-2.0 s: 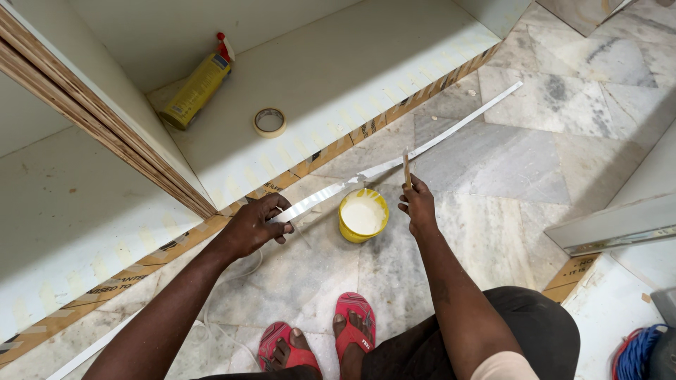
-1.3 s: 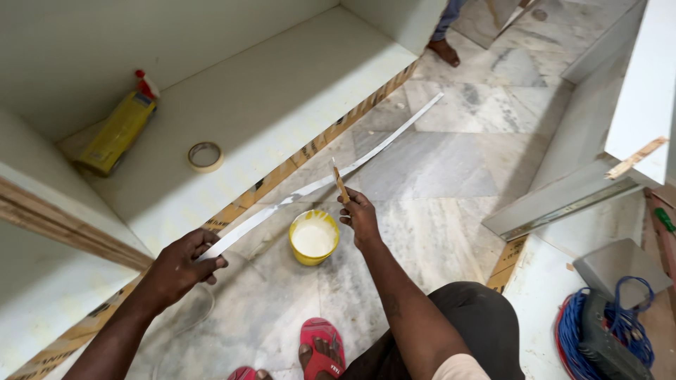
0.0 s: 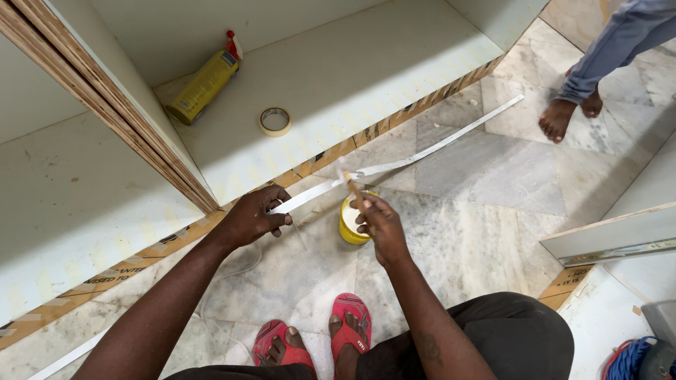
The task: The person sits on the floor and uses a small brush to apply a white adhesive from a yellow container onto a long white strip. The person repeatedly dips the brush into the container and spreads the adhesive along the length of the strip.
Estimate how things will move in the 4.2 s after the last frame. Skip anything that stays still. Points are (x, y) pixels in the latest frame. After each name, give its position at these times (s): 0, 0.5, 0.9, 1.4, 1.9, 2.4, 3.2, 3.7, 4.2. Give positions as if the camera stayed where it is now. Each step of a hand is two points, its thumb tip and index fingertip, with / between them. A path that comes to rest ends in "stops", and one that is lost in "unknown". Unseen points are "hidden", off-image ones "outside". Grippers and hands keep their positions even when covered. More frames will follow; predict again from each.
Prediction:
right hand: (366, 204)/(359, 195) (375, 200)/(373, 193) (372, 198)/(366, 189) (368, 206)/(364, 198) (365, 205)/(367, 192) (356, 220)/(356, 214) (373, 217)/(368, 212) (371, 219)/(372, 213) (385, 212)/(388, 199)

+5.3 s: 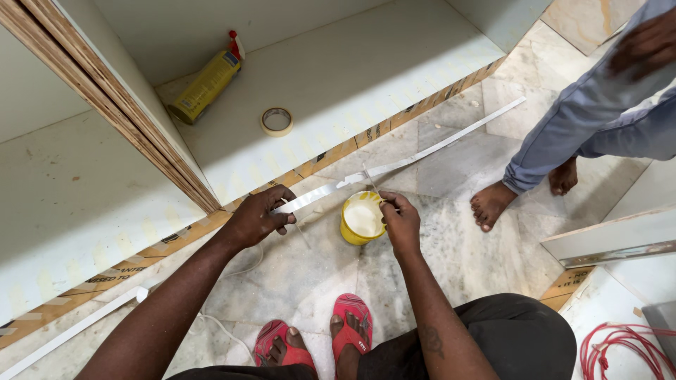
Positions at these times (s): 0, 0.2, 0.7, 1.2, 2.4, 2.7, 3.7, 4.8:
right hand: (383, 204)/(380, 194) (377, 204)/(375, 193) (383, 203)/(380, 194) (356, 212)/(352, 200) (385, 204)/(380, 192) (363, 211)/(359, 195) (364, 207)/(360, 191) (344, 219)/(339, 207)

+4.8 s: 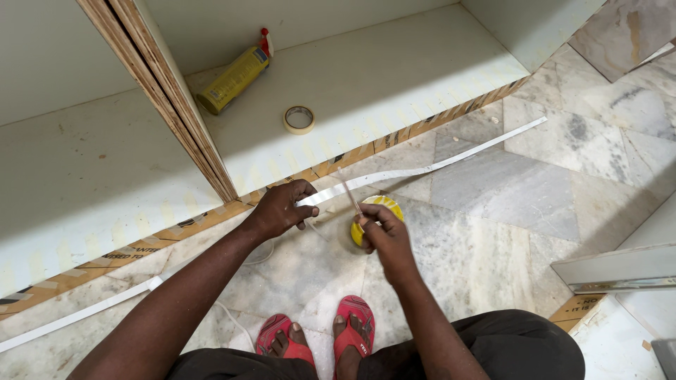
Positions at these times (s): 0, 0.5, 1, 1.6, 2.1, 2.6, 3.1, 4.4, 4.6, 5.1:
left hand: (318, 211)/(313, 203) (319, 212)/(316, 203) (320, 211)/(316, 203) (320, 210)/(316, 201) (319, 209)/(316, 200) (320, 209)/(316, 201) (321, 207)/(316, 201) (315, 209)/(314, 193) (314, 203)/(308, 186) (310, 208)/(305, 194)
right hand: (363, 221)/(358, 209) (383, 214)/(383, 199) (395, 207)/(391, 198) (377, 215)/(372, 203) (364, 221)/(361, 207) (370, 216)/(375, 199) (377, 213)/(373, 203) (426, 196)/(417, 195) (455, 199)/(451, 201) (399, 222)/(395, 221)

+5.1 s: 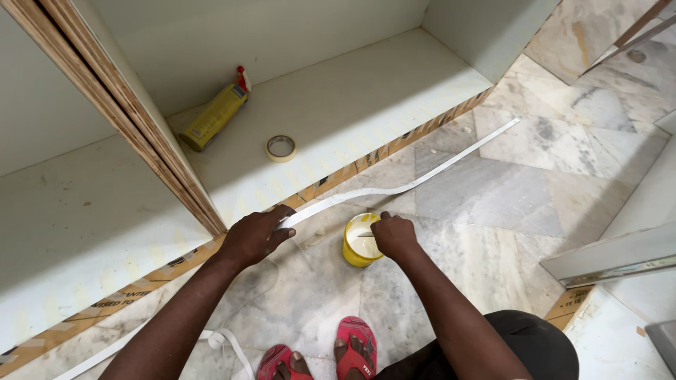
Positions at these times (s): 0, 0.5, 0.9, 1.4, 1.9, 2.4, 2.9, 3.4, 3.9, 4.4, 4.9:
right hand: (385, 235)/(381, 235) (382, 236)/(379, 237) (395, 237)/(389, 242) (365, 250)/(368, 248) (376, 244)/(375, 249) (379, 228)/(371, 229) (336, 250)/(330, 236) (340, 248)/(335, 235) (350, 242)/(347, 229) (357, 242)/(357, 228) (365, 240)/(367, 228)

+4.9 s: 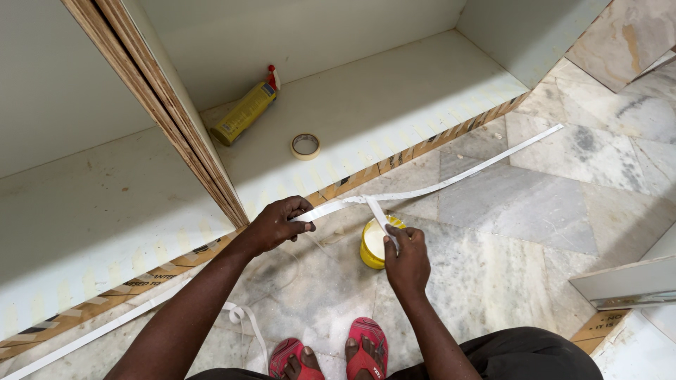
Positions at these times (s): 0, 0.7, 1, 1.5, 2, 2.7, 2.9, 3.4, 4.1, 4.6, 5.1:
right hand: (387, 239)/(390, 227) (383, 239)/(375, 241) (401, 234)/(394, 236) (376, 239)/(374, 227) (372, 241)/(366, 231) (388, 233)/(383, 222) (409, 225)/(407, 215) (388, 232)/(384, 221) (377, 239)/(375, 226) (372, 239)/(373, 222) (349, 264)/(350, 241)

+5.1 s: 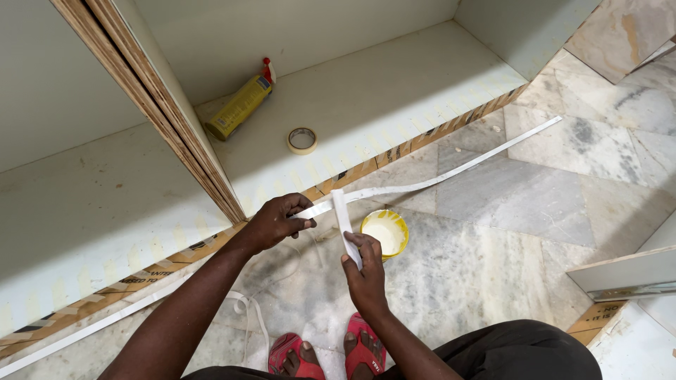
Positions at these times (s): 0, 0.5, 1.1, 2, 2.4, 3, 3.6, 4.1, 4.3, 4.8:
right hand: (346, 258)/(347, 235) (372, 252)/(370, 229) (377, 253)/(372, 231) (416, 233)/(416, 215) (395, 236)/(390, 219) (377, 243)/(367, 226) (416, 229)/(410, 213) (395, 235)/(386, 218) (384, 239)/(373, 221) (410, 234)/(399, 216)

